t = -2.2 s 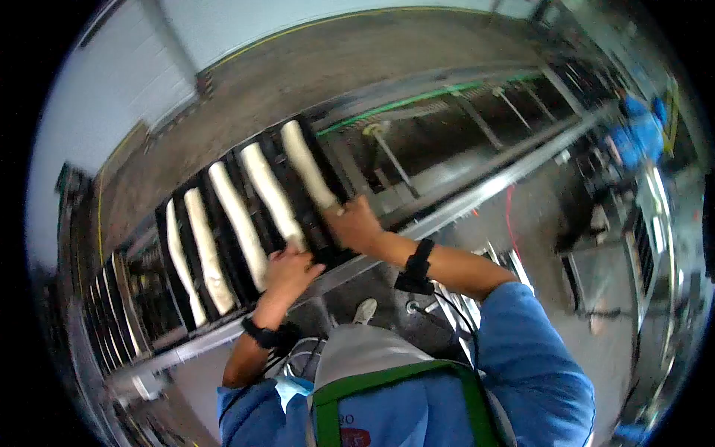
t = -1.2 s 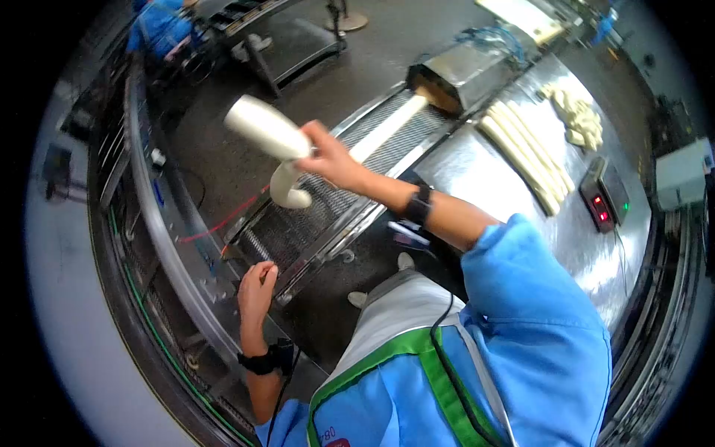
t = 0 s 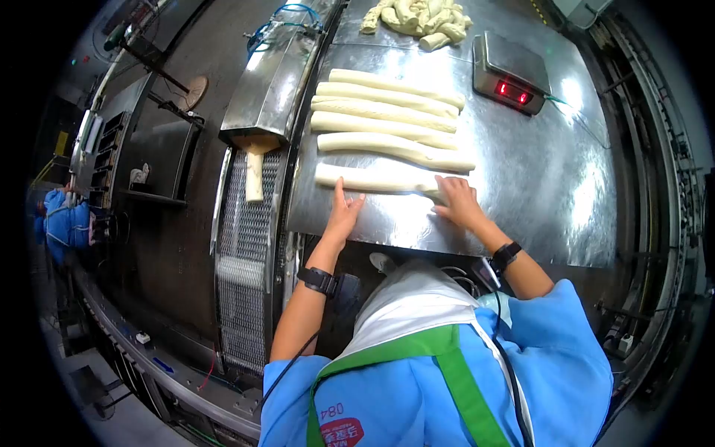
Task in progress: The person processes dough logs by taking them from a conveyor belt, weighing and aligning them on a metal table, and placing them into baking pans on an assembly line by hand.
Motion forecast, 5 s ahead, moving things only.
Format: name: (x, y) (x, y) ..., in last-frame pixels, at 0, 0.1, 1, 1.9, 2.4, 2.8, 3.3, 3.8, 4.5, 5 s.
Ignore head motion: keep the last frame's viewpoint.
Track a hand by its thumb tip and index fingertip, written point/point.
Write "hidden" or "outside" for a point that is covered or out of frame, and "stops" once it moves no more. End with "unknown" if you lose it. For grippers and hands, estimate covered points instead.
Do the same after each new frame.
pale dough log: (385, 179) (409, 175) (378, 136) stops
pale dough log: (255, 177) (255, 177) (240, 212) (243, 249) (350, 185) (400, 160) (366, 148) stops
pale dough log: hidden hidden hidden hidden (237, 173) (237, 173) (225, 184) (225, 211) (232, 247) (180, 298)
left hand: (366, 197)/(346, 181) (364, 185)/(343, 169) (254, 241)/(237, 232) (255, 280)/(252, 283) (358, 206)/(350, 196) (352, 192)/(345, 172) (241, 207)/(224, 198) (233, 235)/(225, 233) (242, 276)/(238, 270) (172, 310)/(176, 294)
right hand: (440, 201)/(438, 178) (455, 191)/(445, 168) (418, 156)/(411, 137) (420, 161)/(417, 141) (411, 153)/(412, 137) (423, 163)/(409, 143) (421, 167)/(407, 140) (424, 173)/(421, 148) (390, 165)/(384, 140) (389, 168)/(385, 140)

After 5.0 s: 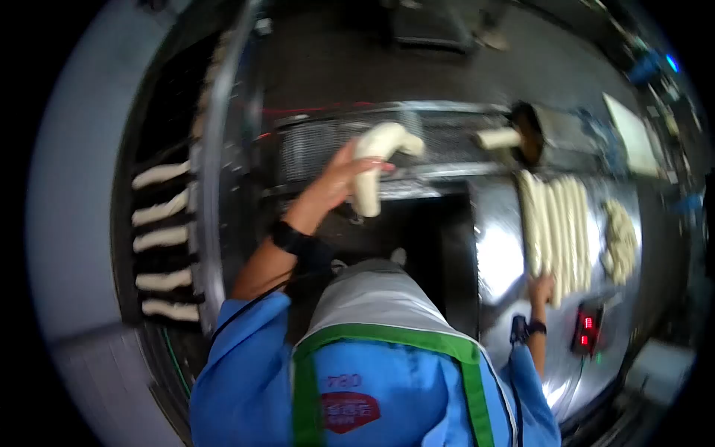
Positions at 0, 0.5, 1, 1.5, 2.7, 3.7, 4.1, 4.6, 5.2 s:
pale dough log: (554, 235) (554, 235) (554, 235) (554, 235) (554, 235) (554, 235) (506, 146) (257, 17) (149, 104)
pale dough log: (543, 226) (522, 192) (328, 59) (160, 95) (441, 57) (509, 170) (482, 143) (283, 22) (206, 60)
pale dough log: (532, 226) (511, 203) (304, 77) (170, 109) (177, 102) (186, 97) stops
pale dough log: (378, 145) (143, 117) (163, 184) stops
pale dough log: (498, 139) (498, 139) (498, 139) (498, 139) (498, 139) (250, 67) (171, 110) (175, 142) (195, 76)
black five-slot baking pan: hidden (177, 107) (177, 107) (177, 107) (177, 107) (177, 107) (177, 107) (177, 107) (168, 157)
left hand: (379, 160)/(382, 138) (122, 117)/(122, 116) (170, 158)/(169, 158) (166, 155)/(161, 161) (190, 94)/(182, 94) (236, 55)/(241, 52) (155, 102)/(160, 104) (195, 128)/(192, 135) (211, 127)/(210, 130)
right hand: (526, 277)/(544, 265) (510, 224)/(507, 218) (255, 56)/(269, 49) (173, 105)/(174, 89) (436, 51)/(443, 42) (500, 193)/(514, 189) (456, 132)/(469, 130) (238, 26)/(251, 24) (168, 94)/(168, 95)

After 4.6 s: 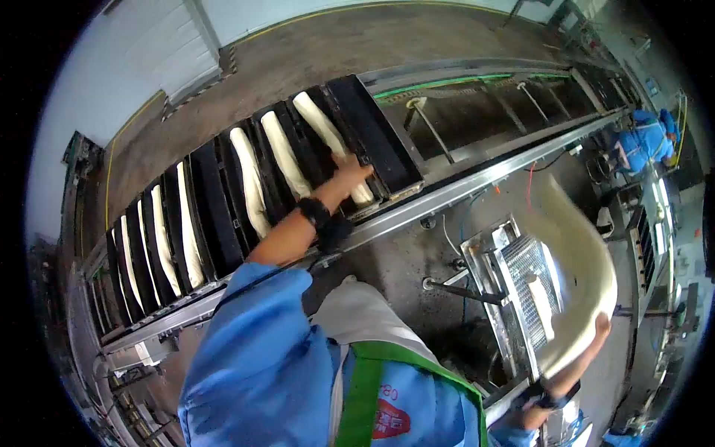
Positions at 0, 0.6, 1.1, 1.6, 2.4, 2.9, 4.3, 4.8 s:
pale dough log: (590, 274) (415, 113) outside (375, 134) (451, 145) hidden hidden hidden
pale dough log: (575, 279) (464, 116) (464, 116) (464, 116) (464, 116) (464, 116) hidden hidden
pale dough log: (332, 141) (441, 120) (441, 120) (441, 120) (441, 120) (441, 120) hidden hidden
pale dough log: (542, 307) (542, 307) (542, 307) (542, 307) (552, 200) (619, 232) outside outside
pale dough log: hidden hidden hidden hidden hidden (622, 315) (560, 407) (550, 408)
black five-slot baking pan: (302, 165) (312, 165) (393, 122) (421, 130) (490, 154) (490, 154) hidden hidden
left hand: (370, 167)/(354, 159) (390, 203)/(381, 199) (398, 168)/(396, 156) (343, 182)/(329, 169) (496, 181)/(491, 166) (556, 224)/(554, 213) (554, 402)/(555, 401) (580, 357)/(590, 356)
right hand: (598, 319)/(590, 301) (414, 108)/(412, 108) outside (364, 180)/(362, 178) (557, 217)/(566, 212) (631, 247)/(626, 244) outside outside

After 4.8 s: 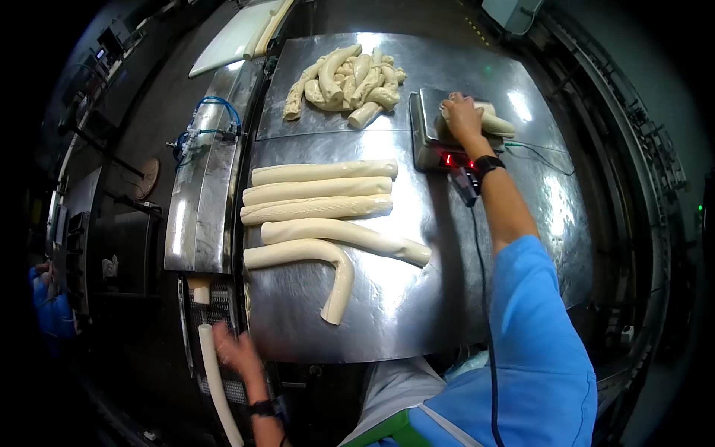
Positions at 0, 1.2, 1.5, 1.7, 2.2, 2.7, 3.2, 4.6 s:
pale dough log: (480, 121) (458, 111) (440, 109) (386, 127) (273, 326) (277, 328) (237, 370) outside
pale dough log: (217, 386) (298, 315) (328, 292) (315, 284) (315, 284) (315, 284) hidden hidden
pale dough log: (200, 293) (200, 293) (200, 293) (200, 293) (206, 365) (194, 404) hidden outside
left hand: (245, 336)/(223, 324) (300, 328)/(291, 319) (360, 305)/(350, 290) (346, 303)/(337, 284) (217, 403)/(205, 398) (207, 427)/(211, 417) unknown
right hand: (449, 113)/(445, 107) (486, 116)/(491, 97) (442, 123)/(442, 105) (402, 105)/(396, 108) (298, 304)/(297, 286) (340, 329)/(319, 300) (262, 366)/(257, 337) outside

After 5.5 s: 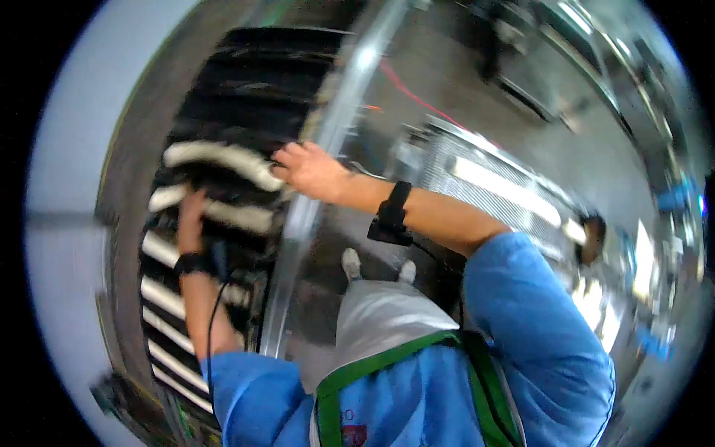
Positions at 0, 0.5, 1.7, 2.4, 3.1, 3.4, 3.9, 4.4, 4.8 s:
pale dough log: (223, 159) (223, 183) (223, 183) (223, 183) (223, 183) (223, 183) (223, 183) (223, 183) hidden
pale dough log: (218, 209) (214, 206) (184, 241) (184, 241) (184, 241) (184, 241) (184, 241) (184, 241) hidden
pale dough log: (503, 190) (482, 178) (226, 136) (226, 136) (226, 136) (226, 136) (226, 136) (226, 136) hidden
pale dough log: (573, 231) (573, 231) (533, 214) outside (236, 100) (236, 100) (236, 100) (236, 100) hidden
pale dough log: hidden hidden hidden hidden (577, 232) (580, 220) outside (284, 31) hidden
black five-slot baking pan: (244, 123) (246, 128) (247, 119) (224, 156) (235, 148) (233, 148) (222, 137) (222, 137) hidden
left hand: (204, 195)/(196, 187) (234, 198)/(223, 194) (252, 207)/(229, 206) (262, 241)/(235, 239) (251, 248)/(226, 246) (248, 252)/(223, 249) (256, 176)/(234, 159) (338, 90)/(328, 62) (496, 124)/(499, 113)
right hand: (299, 179)/(280, 171) (515, 189)/(515, 174) (558, 235)/(559, 223) outside (543, 226)/(543, 212) (556, 194)/(554, 179) (604, 10)/outside (453, 118)/(447, 97) (538, 245)/(544, 242)

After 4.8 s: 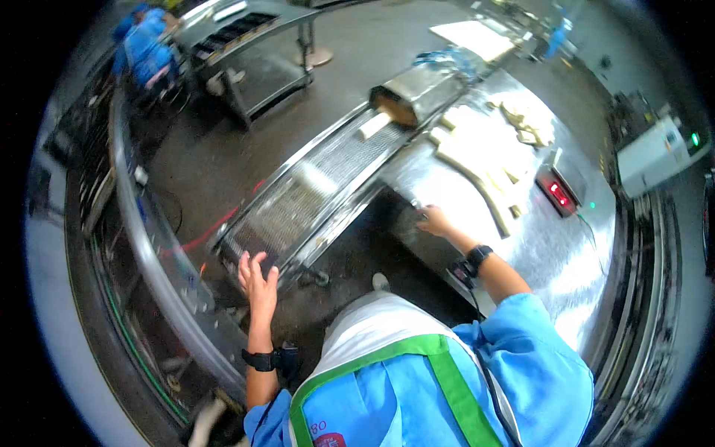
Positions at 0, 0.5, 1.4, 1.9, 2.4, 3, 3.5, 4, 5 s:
pale dough log: (375, 124) (375, 124) (360, 137) (342, 154) (316, 174) (390, 182) (459, 175) stops
pale dough log: hidden hidden hidden hidden (429, 128) (429, 128) (429, 128) (405, 131) (241, 212)
left hand: (273, 271)/(263, 257) (373, 200)/(363, 180) (330, 180)/(327, 155) (316, 206)/(304, 190) (306, 232)/(287, 224) (423, 188)/(412, 177) (423, 195)/(417, 178) (339, 167)/(326, 152) (239, 183)/(251, 167)
right hand: (416, 226)/(416, 212) (493, 231)/(498, 221) (484, 208)/(489, 192) (489, 200)/(491, 185) (485, 196)/(488, 181) (486, 198)/(491, 179) (480, 213)/(490, 196) (485, 212)/(491, 199) (486, 204)/(489, 193)

